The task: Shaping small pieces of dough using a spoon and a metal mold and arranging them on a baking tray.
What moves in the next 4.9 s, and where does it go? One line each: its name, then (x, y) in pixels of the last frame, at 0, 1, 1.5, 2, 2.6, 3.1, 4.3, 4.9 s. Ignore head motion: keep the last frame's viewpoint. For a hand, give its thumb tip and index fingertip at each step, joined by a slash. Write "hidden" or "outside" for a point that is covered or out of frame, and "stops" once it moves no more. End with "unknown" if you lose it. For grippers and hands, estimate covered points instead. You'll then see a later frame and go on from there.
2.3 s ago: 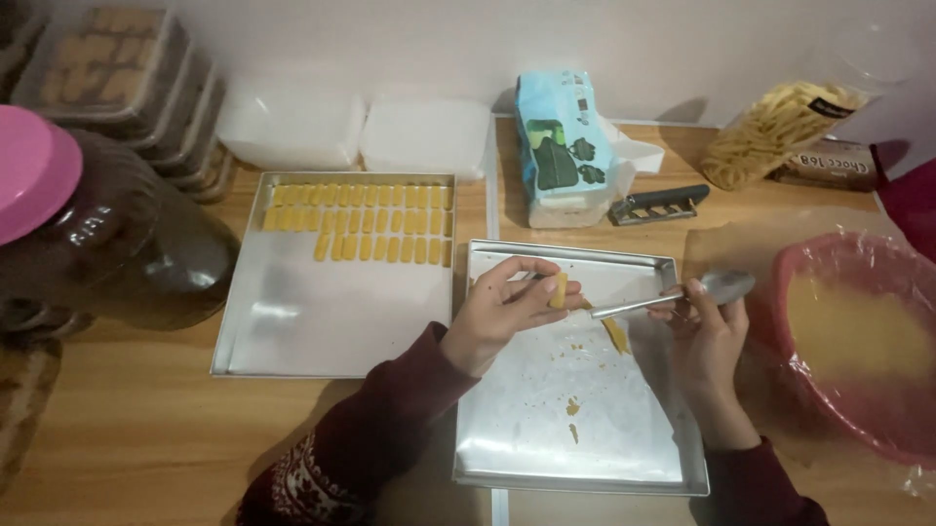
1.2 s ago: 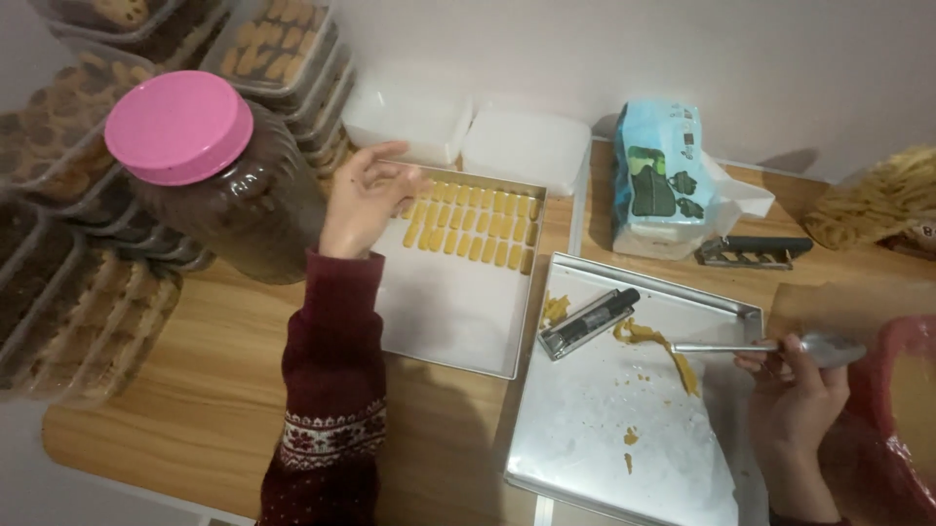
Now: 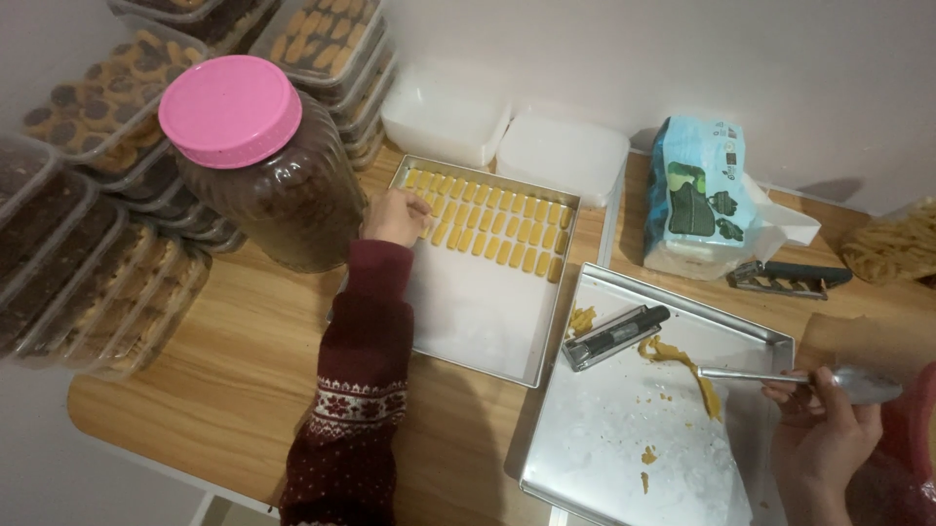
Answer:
small yellow dough piece: (426, 226) (422, 226) (422, 224) (424, 226) (428, 229) (429, 229) hidden (444, 236)
metal spoon: (804, 378) (804, 379) (809, 376) (807, 376) (808, 374) (809, 374) outside outside
left hand: (427, 223)/(428, 217) (412, 220)/(425, 210) (421, 221)/(422, 210) (424, 221)/(425, 210) (429, 220)/(426, 209) (431, 225)/(426, 210) (571, 255)/(568, 230) (606, 325)/(594, 283)
right hand: (816, 373)/(821, 371) (815, 372)/(823, 369) (812, 369)/(823, 368) (814, 369)/(817, 372) (814, 367)/(821, 369) (814, 368)/(820, 371) outside outside

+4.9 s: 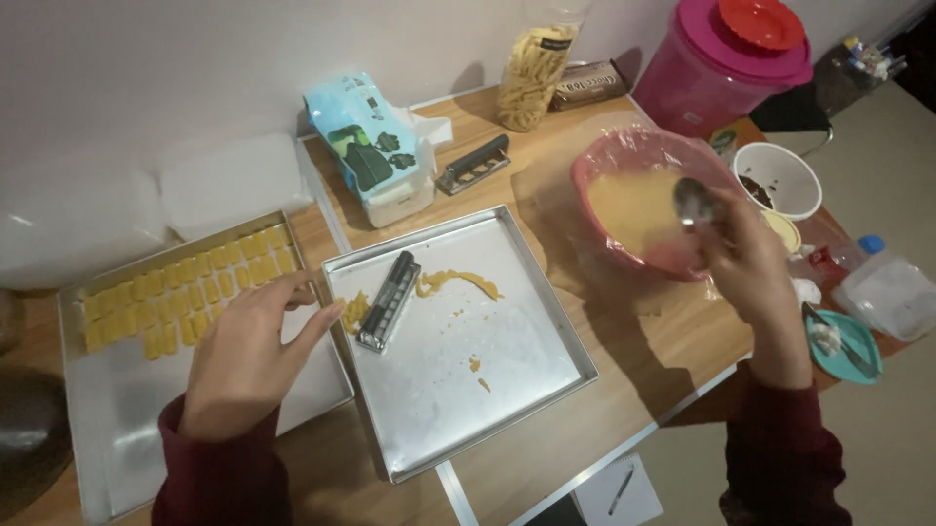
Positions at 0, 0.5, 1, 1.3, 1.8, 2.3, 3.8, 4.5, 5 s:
metal spoon: (705, 222) (515, 183) (321, 321) (252, 386) (252, 411) (249, 407) stops
metal mold with black plunger: (388, 301) (388, 301) (388, 301) (388, 301) (388, 301) (388, 301) (342, 286) (149, 431) (121, 426)
left hand: (339, 309)/(316, 280) (307, 317)/(285, 281) (80, 323)/(61, 288) (70, 328)/(51, 290) (98, 322)/(76, 282) (91, 318)/(78, 280) (123, 319)/(105, 277) outside outside
right hand: (702, 233)/(699, 195) (519, 185)/(512, 161) (340, 317)/(327, 307) (273, 387)/(242, 372) (257, 402)/(243, 380) (258, 403)/(263, 379) (358, 282)/(350, 260) (145, 412)/(169, 412) (136, 430)/(149, 423)

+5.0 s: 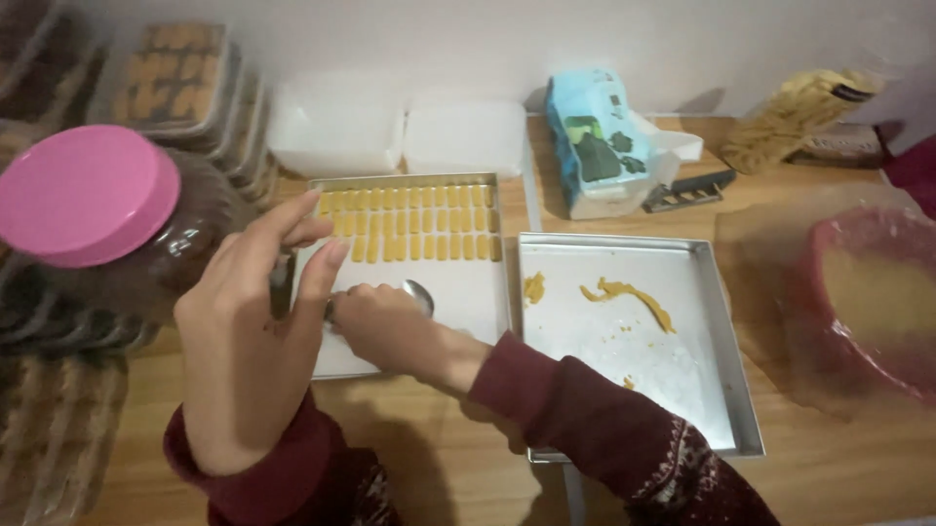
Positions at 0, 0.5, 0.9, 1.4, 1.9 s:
metal mold with black plunger: (333, 310) (355, 333) stops
long curved dough scrap: (633, 294) (633, 294) (644, 287) (624, 275) (617, 277)
left hand: (330, 244)/(314, 200) (591, 413)/(605, 399) (611, 459)/(602, 447) (600, 446)/(599, 453) (592, 443)/(596, 454)
right hand: (344, 318)/(352, 316) (646, 299)/(649, 267) (657, 323)/(676, 286) (625, 309)/(649, 267) (627, 316)/(628, 259)

